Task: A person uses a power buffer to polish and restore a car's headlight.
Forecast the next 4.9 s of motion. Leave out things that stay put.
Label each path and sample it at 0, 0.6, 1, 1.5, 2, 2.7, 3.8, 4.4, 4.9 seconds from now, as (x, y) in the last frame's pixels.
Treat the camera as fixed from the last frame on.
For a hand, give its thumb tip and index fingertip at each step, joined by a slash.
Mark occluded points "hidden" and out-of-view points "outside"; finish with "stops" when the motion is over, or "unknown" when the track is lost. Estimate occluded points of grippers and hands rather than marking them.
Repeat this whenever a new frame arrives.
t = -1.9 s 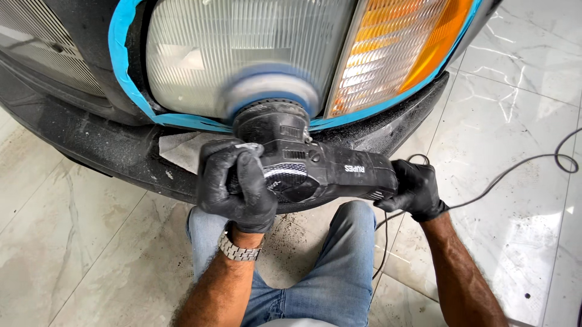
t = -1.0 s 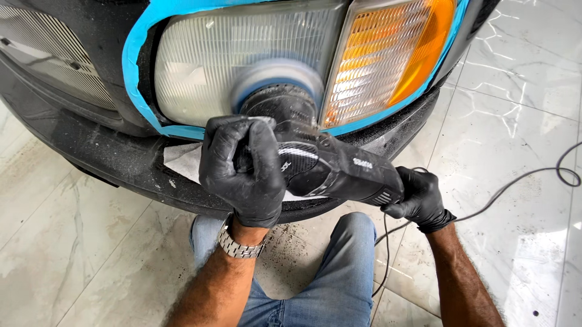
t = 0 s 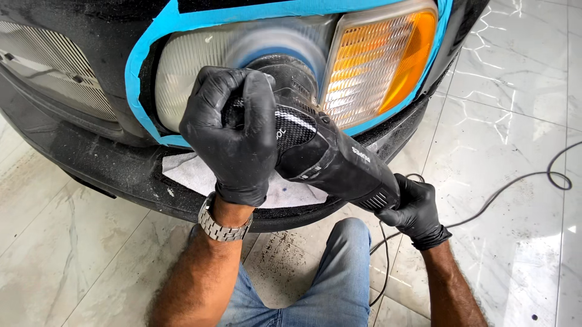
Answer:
black Rupes power polisher: (306, 145) (304, 156) (299, 150) (277, 148) (268, 148) (295, 139) (296, 138) (307, 136) (320, 133)
left hand: (254, 79)/(262, 93) (248, 91)/(258, 103) (232, 79)/(249, 91) (193, 81)/(215, 93) (180, 80)/(201, 93) (231, 53)/(235, 73) (217, 52)/(230, 78) (232, 48)/(240, 75) (239, 42)/(246, 58)
right hand: (374, 211)/(387, 200) (370, 223)/(386, 216) (372, 227)/(391, 220) (359, 227)/(381, 222) (355, 233)/(378, 224) (379, 229)/(393, 217) (381, 232)/(390, 211) (388, 232)/(400, 207) (401, 230)/(408, 197)

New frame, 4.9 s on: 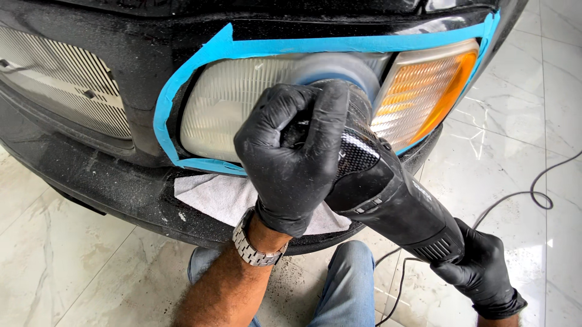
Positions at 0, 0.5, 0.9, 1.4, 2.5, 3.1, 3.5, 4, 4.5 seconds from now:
black Rupes power polisher: (366, 169) (352, 174) (345, 175) (344, 176) (371, 172) (368, 173) (375, 175) (403, 174) (405, 173)
left hand: (333, 89)/(331, 103) (306, 103)/(305, 121) (291, 104)/(295, 124) (292, 105)/(294, 123) (334, 97)/(334, 103) (331, 98)/(333, 98) (338, 100)/(338, 115) (410, 98)/(407, 100) (420, 94)/(422, 97)
right hand: (433, 265)/(435, 229) (427, 270)/(432, 234) (420, 272)/(426, 241) (419, 271)/(424, 237) (442, 264)/(444, 225) (441, 265)/(442, 223) (448, 266)/(453, 229) (461, 259)/(458, 230) (463, 258)/(457, 229)

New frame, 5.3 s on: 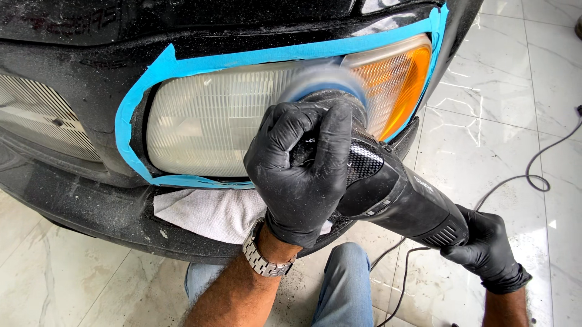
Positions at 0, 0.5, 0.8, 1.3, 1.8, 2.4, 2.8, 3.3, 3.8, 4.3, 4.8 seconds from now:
black Rupes power polisher: (367, 174) (359, 184) (355, 186) (352, 192) (349, 197) (348, 200) (348, 202) (346, 207) (352, 207) stops
left hand: (336, 106)/(336, 107) (323, 123)/(324, 131) (316, 133)/(315, 146) (312, 142)/(309, 159) (313, 151)/(308, 167) (311, 159)/(310, 169) (311, 165)/(311, 175) (313, 173)/(312, 182) (324, 178)/(310, 190) (324, 185)/(302, 198) (324, 190)/(300, 201)
right hand: (443, 251)/(439, 222) (437, 255)/(431, 216) (433, 258)/(428, 218) (430, 260)/(424, 218) (426, 261)/(421, 222) (422, 261)/(421, 230) (421, 262)/(419, 226) (416, 262)/(417, 230) (419, 260)/(422, 227) (429, 260)/(430, 220) (424, 262)/(426, 223)

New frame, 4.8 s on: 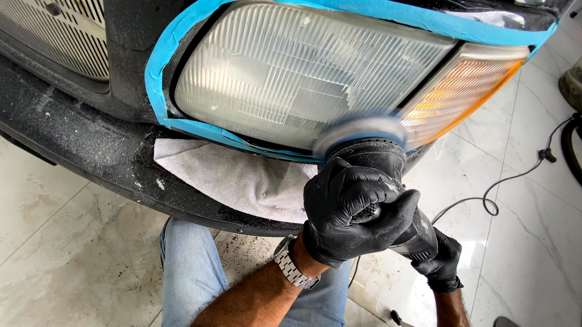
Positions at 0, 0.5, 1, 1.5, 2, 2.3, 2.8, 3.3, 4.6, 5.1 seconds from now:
black Rupes power polisher: (382, 203) (390, 198) (397, 188) (399, 176) (393, 178) (383, 175) (373, 178) (362, 176) (310, 171) (293, 164)
left hand: (415, 187)/(390, 193) (435, 175)/(409, 183) (450, 152)/(423, 165) (458, 112)/(434, 123) (452, 115)/(416, 119) (415, 101)/(387, 119) (387, 102)/(362, 117) (363, 97)/(344, 114) (324, 71)/(297, 92) (319, 62)/(289, 80)
right hand: (415, 263)/(422, 227) (424, 267)/(429, 230) (427, 266)/(430, 238) (433, 261)/(435, 241) (429, 270)/(432, 241) (425, 275)/(429, 235) (418, 277)/(423, 240) (408, 274)/(416, 247) (344, 272)/(355, 246) (315, 267)/(328, 252)

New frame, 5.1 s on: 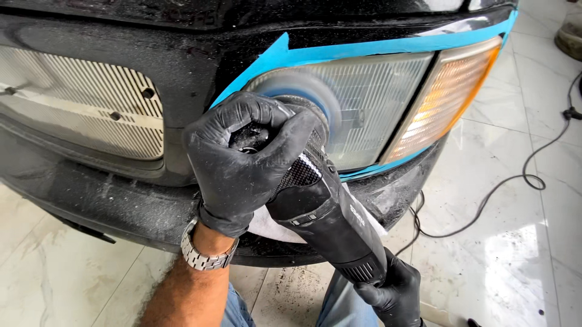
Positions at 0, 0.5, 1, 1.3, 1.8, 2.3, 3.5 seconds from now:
black Rupes power polisher: (309, 191) (306, 197) (315, 204) (316, 209) (319, 207) (318, 208) (302, 197)
left hand: (305, 112)/(287, 131) (294, 125)/(279, 142) (299, 146)/(286, 161) (304, 157)/(290, 171) (307, 152)/(295, 165) (303, 152)/(293, 164) (269, 126)/(263, 138)
right hand: (357, 284)/(367, 267) (356, 284)/(367, 263) (360, 283)/(370, 253) (357, 285)/(367, 249) (357, 284)/(366, 253) stops

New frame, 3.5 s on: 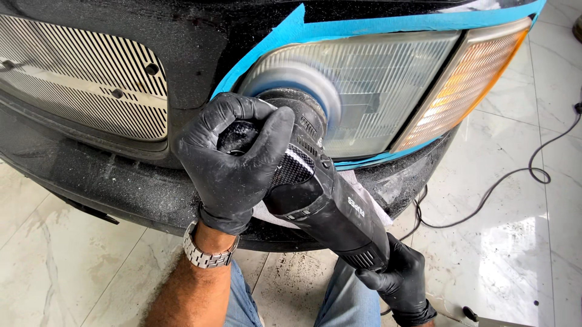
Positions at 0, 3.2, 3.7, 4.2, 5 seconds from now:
black Rupes power polisher: (309, 183) (251, 174) (247, 176) (350, 186) (328, 198)
left hand: (280, 106)/(274, 119) (261, 110)/(247, 111) (255, 115)/(240, 118) (278, 146)/(268, 146) (293, 167)/(287, 166)

